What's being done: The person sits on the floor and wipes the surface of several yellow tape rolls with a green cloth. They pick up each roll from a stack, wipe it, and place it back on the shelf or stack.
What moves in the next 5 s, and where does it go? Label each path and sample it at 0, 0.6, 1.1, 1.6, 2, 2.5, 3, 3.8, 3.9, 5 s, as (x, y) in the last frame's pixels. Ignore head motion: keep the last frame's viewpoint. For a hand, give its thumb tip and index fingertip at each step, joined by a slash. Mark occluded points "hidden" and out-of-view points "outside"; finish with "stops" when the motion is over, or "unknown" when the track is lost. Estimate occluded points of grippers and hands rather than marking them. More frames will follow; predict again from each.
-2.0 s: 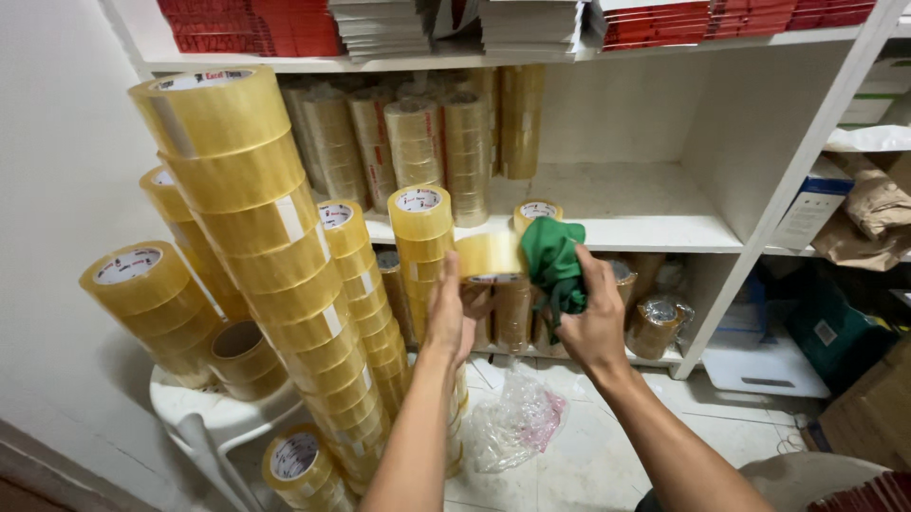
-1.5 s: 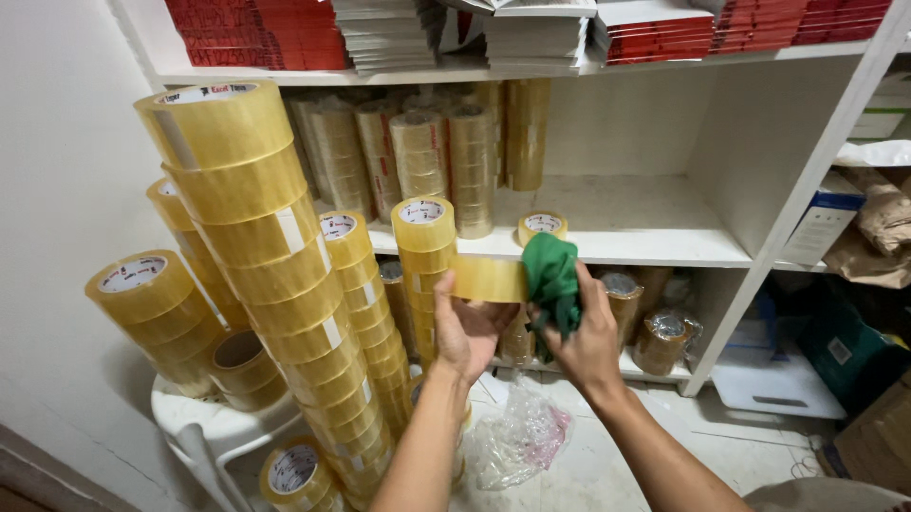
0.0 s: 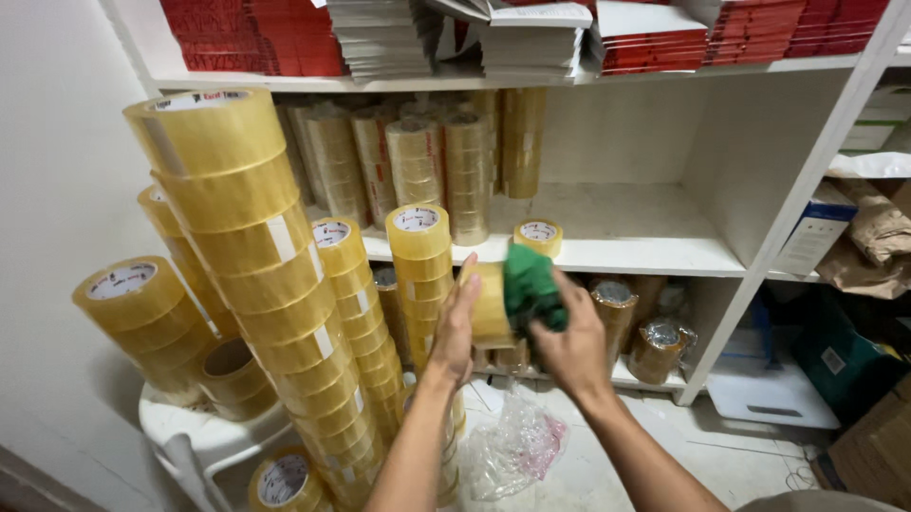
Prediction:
green cloth: (531, 289) (565, 270) (525, 294) (535, 325) (518, 317) (541, 338) (547, 333) (549, 337) (544, 335) (531, 338)
yellow tape roll: (488, 304) (525, 299) (474, 280) (501, 299) (504, 281) (515, 277) (535, 280) (521, 280) (522, 288) (496, 281)
left hand: (475, 273)/(471, 254) (554, 325)/(493, 258) (460, 244)/(464, 257) (510, 297)/(504, 280) (498, 265)/(467, 265) (488, 267)/(485, 257) (503, 294)/(485, 272) (494, 278)/(476, 266) (492, 278)/(482, 262) (471, 275)/(500, 275)
right hand: (526, 329)/(544, 270) (542, 307)/(558, 275) (531, 332)/(541, 284) (519, 344)/(544, 296) (522, 340)/(542, 261) (539, 283)/(534, 298) (540, 301)/(566, 270) (542, 315)/(560, 264) (537, 328)/(582, 262) (532, 299)/(527, 304)

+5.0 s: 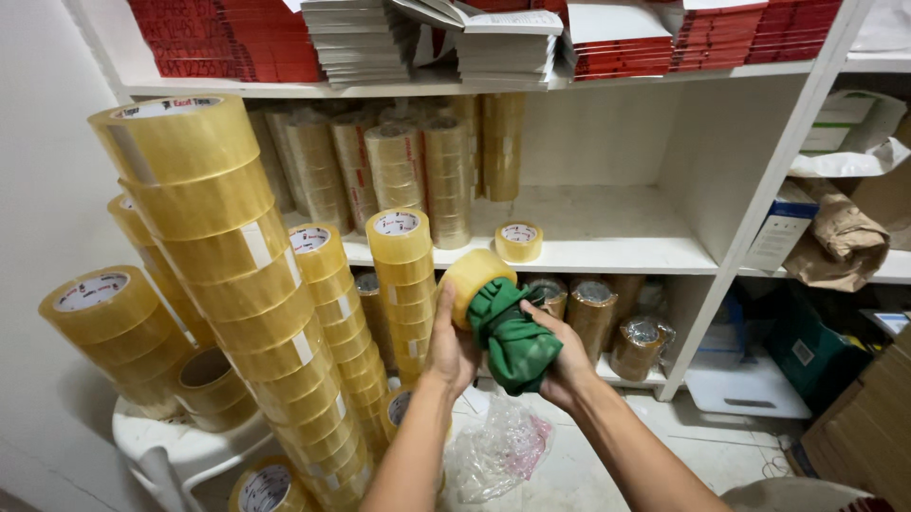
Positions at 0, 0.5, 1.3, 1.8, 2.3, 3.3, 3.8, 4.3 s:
green cloth: (512, 338) (526, 330) (550, 308) (537, 305) (534, 305) (308, 139) (503, 191) (562, 287)
yellow tape roll: (477, 283) (490, 289) (520, 225) stops
yellow tape roll: (175, 135) (175, 135) hidden hidden hidden (201, 130) (423, 205) (496, 299)
left hand: (451, 278)/(481, 278) (521, 302)/(457, 275) (537, 245)/(513, 227) (536, 244)/(514, 224) (537, 257)/(501, 215) (258, 150)/(106, 77) (465, 237)/(394, 180) (520, 305)/(464, 267)
right hand: (512, 300)/(508, 305) (533, 352)/(524, 280) (530, 291)/(557, 250) (524, 288)/(546, 249) (515, 292)/(542, 250) (296, 155)/(333, 85) (487, 215)/(528, 142) (553, 309)/(578, 263)

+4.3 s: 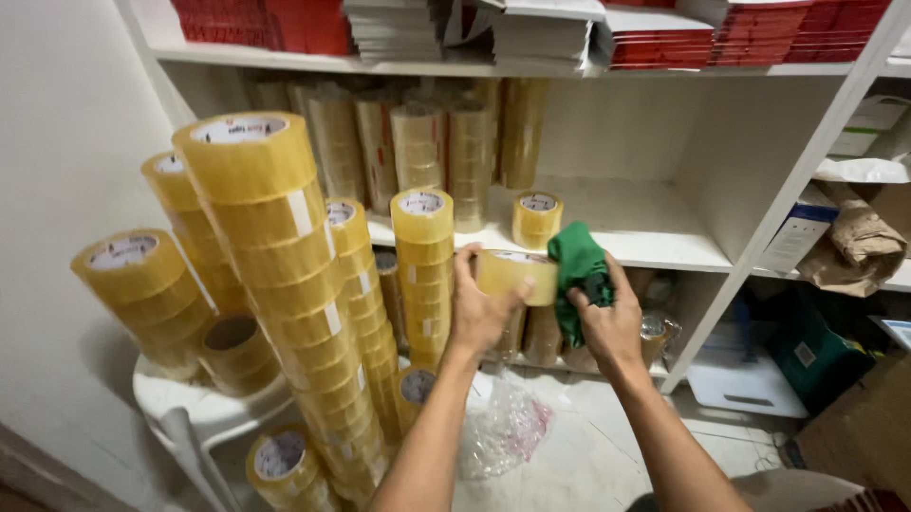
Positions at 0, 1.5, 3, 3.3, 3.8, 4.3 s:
green cloth: (579, 270) (550, 285) (539, 286) (508, 318) stops
yellow tape roll: (515, 277) (481, 275) (491, 310) (468, 299) (466, 292) (475, 302)
left hand: (540, 283)/(484, 245) (445, 262)/(471, 254) (465, 267)/(484, 300) (432, 274)/(449, 297) (431, 274)/(445, 275) (453, 268)/(463, 270)
right hand: (569, 291)/(597, 247) (533, 312)/(561, 269) (530, 308)/(547, 279) (503, 346)/(520, 310) (507, 343)/(519, 300) (512, 353)/(503, 303)

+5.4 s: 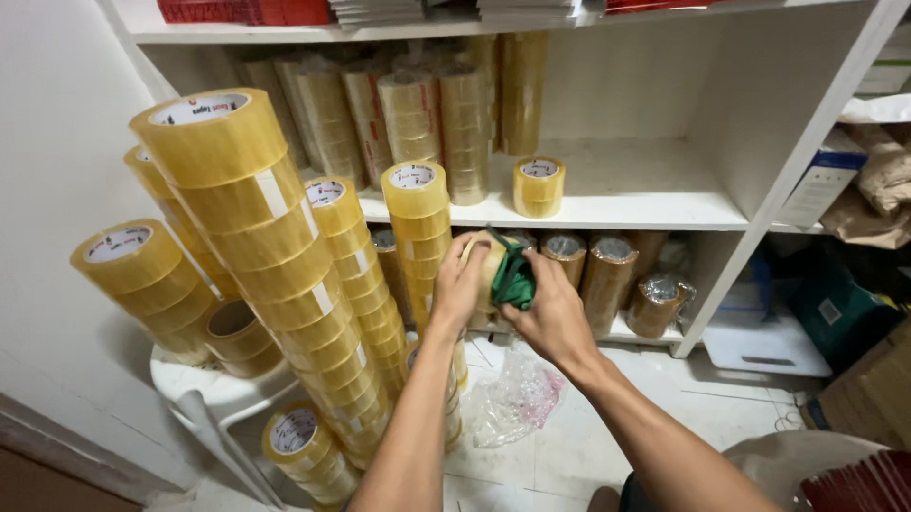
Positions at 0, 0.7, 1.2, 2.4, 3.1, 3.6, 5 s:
green cloth: (514, 277) (525, 272) (537, 272) (500, 244) (483, 265) (476, 271) (557, 237)
yellow tape roll: (483, 269) (499, 246) (514, 228) (476, 266) (447, 242) (452, 248) (480, 254)
left hand: (489, 241)/(488, 231) (495, 230)/(460, 243) (519, 225)/(478, 229) (455, 208)/(477, 199) (417, 214)/(437, 209) (432, 221)/(452, 211) (495, 243)/(447, 225)
right hand: (503, 306)/(521, 250) (507, 289)/(528, 250) (514, 255)/(555, 244) (515, 289)/(526, 237) (513, 307)/(502, 257) (515, 309)/(491, 255) (548, 266)/(582, 225)

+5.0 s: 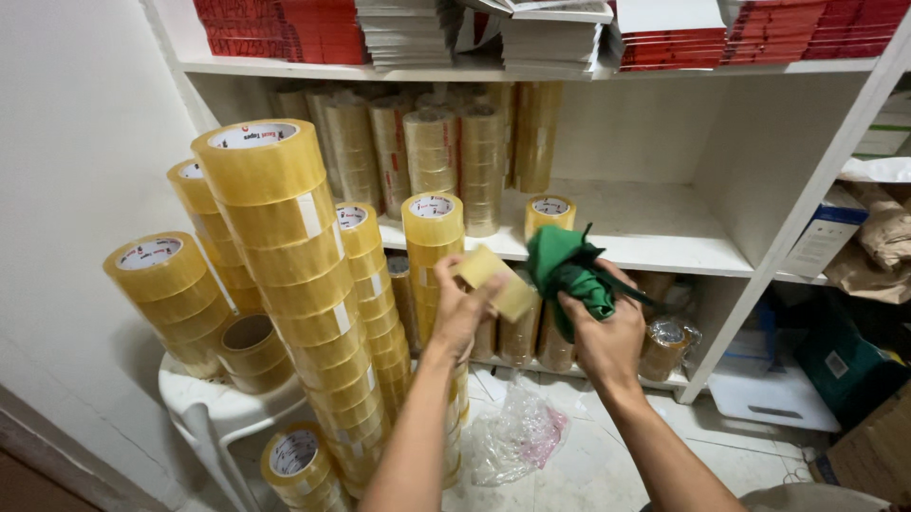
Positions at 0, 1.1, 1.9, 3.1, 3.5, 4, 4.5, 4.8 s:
green cloth: (569, 272) (544, 309) (570, 296) (555, 349) (566, 303) (551, 285) stops
yellow tape roll: (495, 283) (509, 273) (546, 263) (537, 267) (562, 228) (551, 200) stops
left hand: (510, 273)/(464, 254) (519, 282)/(502, 284) (523, 264)/(489, 267) (552, 283)/(518, 271) (572, 265)/(544, 232) (558, 225)/(540, 201) (562, 223)/(539, 187) (553, 249)/(527, 227)
right hand: (561, 299)/(594, 261) (525, 315)/(560, 277) (556, 297)/(592, 269) (553, 353)/(572, 267) (566, 295)/(598, 233) (544, 274)/(571, 221) (543, 279)/(568, 231) (548, 273)/(577, 258)

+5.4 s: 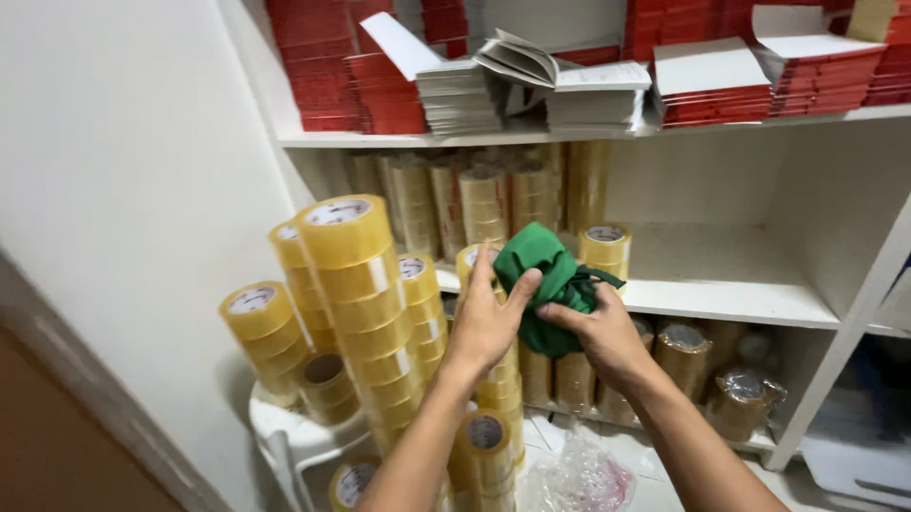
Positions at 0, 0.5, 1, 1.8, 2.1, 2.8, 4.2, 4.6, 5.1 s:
green cloth: (547, 287) (455, 211) (532, 202) (614, 306) (581, 323) (612, 316) (599, 327) (607, 326) (585, 333)
yellow tape roll: (343, 229) (351, 224) (441, 212) (554, 321) (539, 338) (555, 337) (559, 353) (576, 364) (553, 355)
left hand: (537, 270)/(489, 239) (393, 244)/(318, 197) (476, 251)/(421, 209) (577, 352)/(551, 338) (552, 348)/(540, 346) (511, 322)/(551, 327) (556, 385)/(545, 354) (581, 401)/(571, 365) (544, 376)/(543, 348)
right hand: (524, 309)/(544, 283) (439, 244)/(483, 188) (495, 232)/(547, 159) (629, 350)/(633, 290) (619, 373)/(596, 311) (572, 359)/(630, 297) (602, 372)/(618, 313) (606, 379)/(623, 315) (583, 379)/(599, 320)

